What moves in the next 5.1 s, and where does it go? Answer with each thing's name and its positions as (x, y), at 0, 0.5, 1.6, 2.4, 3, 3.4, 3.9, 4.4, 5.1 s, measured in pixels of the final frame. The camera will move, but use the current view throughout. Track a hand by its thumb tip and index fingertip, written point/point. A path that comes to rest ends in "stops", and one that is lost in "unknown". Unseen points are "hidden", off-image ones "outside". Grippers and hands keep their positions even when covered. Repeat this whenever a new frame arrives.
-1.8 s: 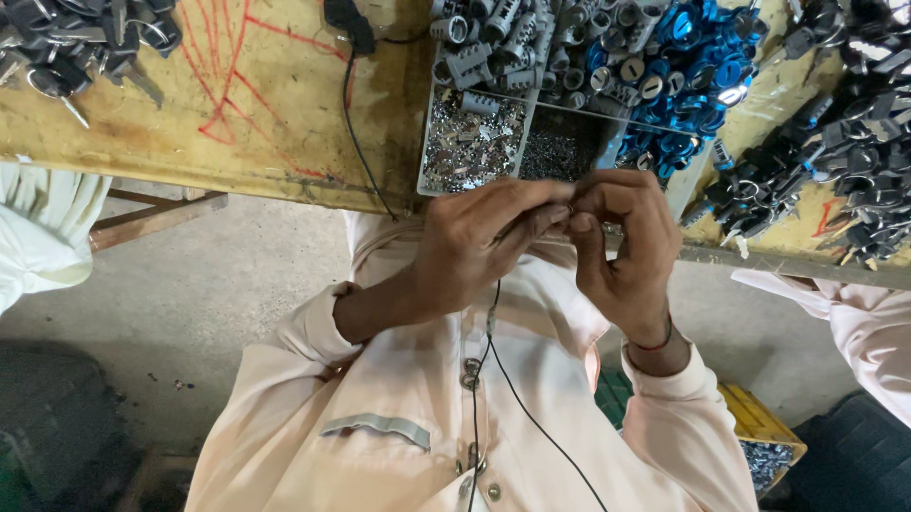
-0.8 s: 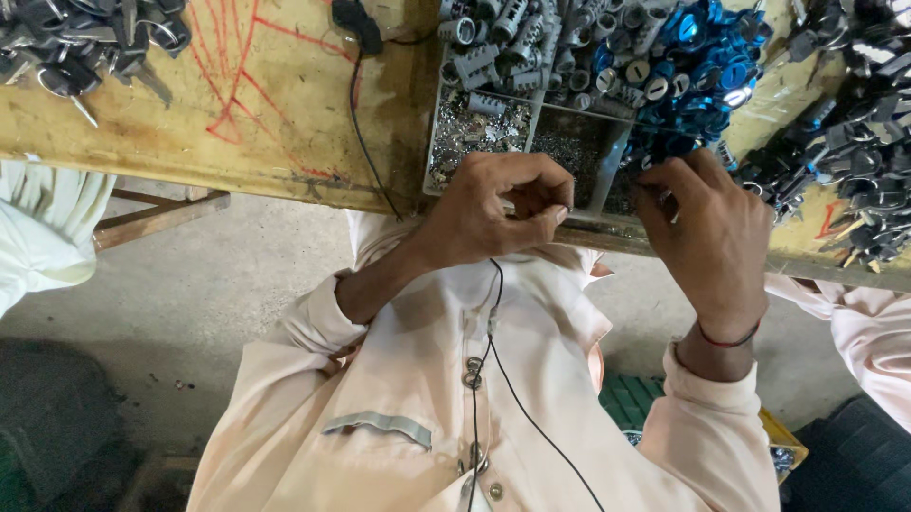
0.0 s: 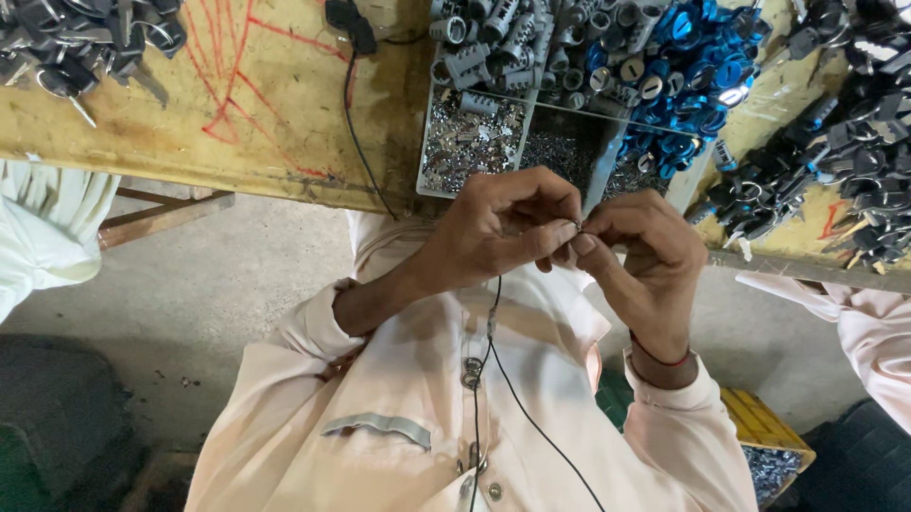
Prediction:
grey lock cylinder: (574, 228) (575, 239) hidden (565, 224) (573, 224) (566, 228) (553, 229) (566, 226) (569, 225)
left hand: (565, 231)/(572, 222) (565, 240)/(571, 229) (552, 226)/(554, 223) (550, 226)/(556, 219) (554, 227)/(549, 223) (553, 229)/(544, 226) (553, 242)/(552, 216) (547, 219)/(542, 218) (553, 228)/(545, 220)
right hand: (580, 239)/(591, 233) (579, 250)/(588, 240) (642, 132)/(639, 119) (600, 206)/(597, 177) (587, 215)/(584, 202) (585, 220)/(581, 211) (555, 240)/(577, 217) (563, 229)/(586, 211) (581, 218)/(594, 211)

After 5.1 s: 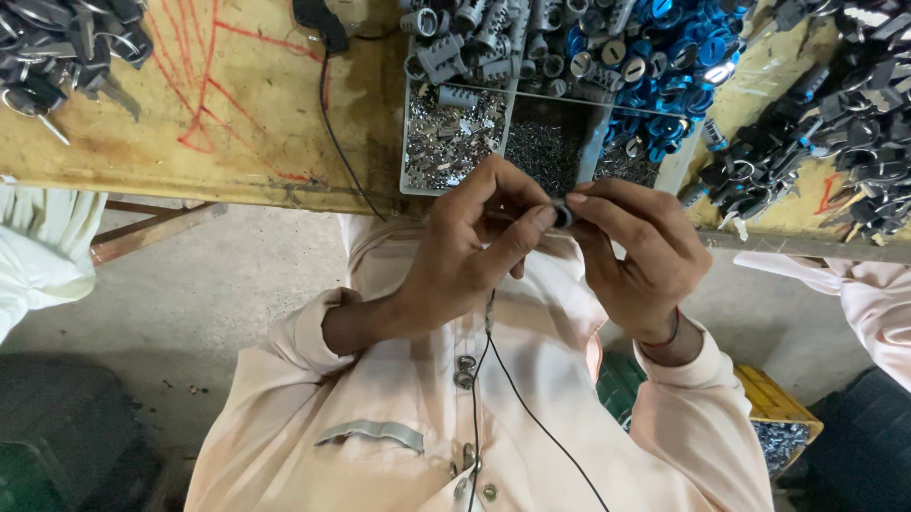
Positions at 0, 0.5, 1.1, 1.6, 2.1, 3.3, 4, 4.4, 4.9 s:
grey lock cylinder: (559, 215) (550, 212) (551, 210) (562, 215) hidden (549, 261) (526, 202) stops
blue lock cap: hidden hidden hidden hidden hidden (561, 263) (542, 206) stops
left hand: (543, 219)/(534, 211) (534, 207)/(529, 210) (541, 207)/(541, 201) (559, 237)/(564, 195) (532, 184)/(536, 168) (550, 270)/(574, 242) (530, 207)/(548, 190) (533, 217)/(544, 194) (535, 218)/(545, 195)
right hand: (572, 207)/(583, 199) (561, 207)/(572, 194) (559, 219)/(572, 203) (549, 224)/(579, 194) (629, 108)/(605, 87) (568, 259)/(580, 221) (813, 208)/(805, 182) (792, 182)/(817, 156) (772, 192)/(812, 154)

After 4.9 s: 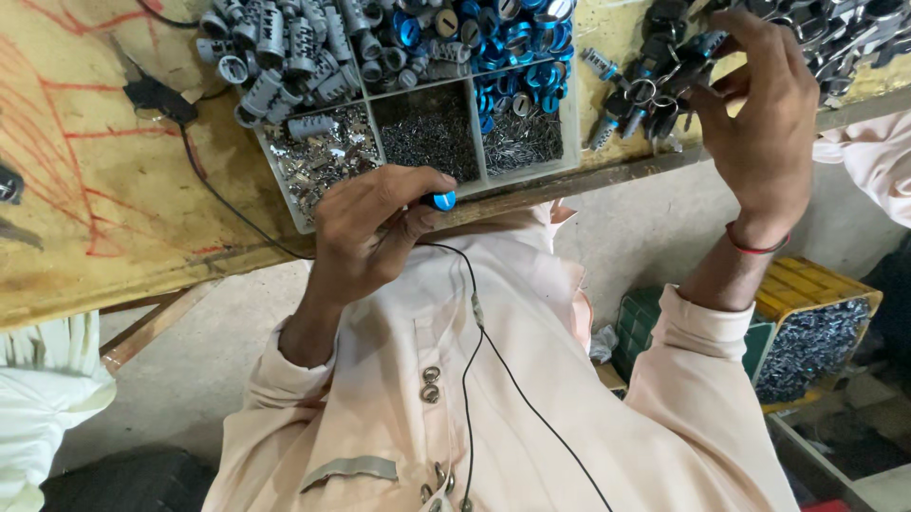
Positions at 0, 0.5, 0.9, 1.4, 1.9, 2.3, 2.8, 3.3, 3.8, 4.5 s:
grey lock cylinder: (428, 199) (432, 199) (433, 199) (442, 194) (468, 199) (506, 217) (554, 238) (550, 249) hidden hidden
blue lock cap: (444, 199) (448, 199) (450, 200) (460, 194) (487, 201) (512, 215) (543, 231) (574, 248) hidden hidden
bunch of black keys with lock cylinders: (652, 91) (652, 91) (652, 91) (634, 102) (772, 189) (606, 228) (587, 233) (589, 241) (660, 66) (660, 66)
left hand: (444, 207)/(441, 182) (445, 208)/(444, 183) (448, 207)/(447, 181) (450, 200)/(454, 177) (478, 215)/(486, 181) (547, 259)/(568, 225) (547, 258)/(557, 219) (563, 268)/(548, 217) (378, 211)/(373, 183) (345, 188)/(329, 183)
right hand: (698, 90)/(718, 37) (698, 111)/(705, 79) (686, 73)/(703, 48) (675, 131)/(663, 96) (774, 171)/(801, 133) (620, 213)/(625, 177) (594, 222)/(597, 196) (602, 231)/(585, 195) (805, 93)/(777, 67) (438, 171)/(444, 156)

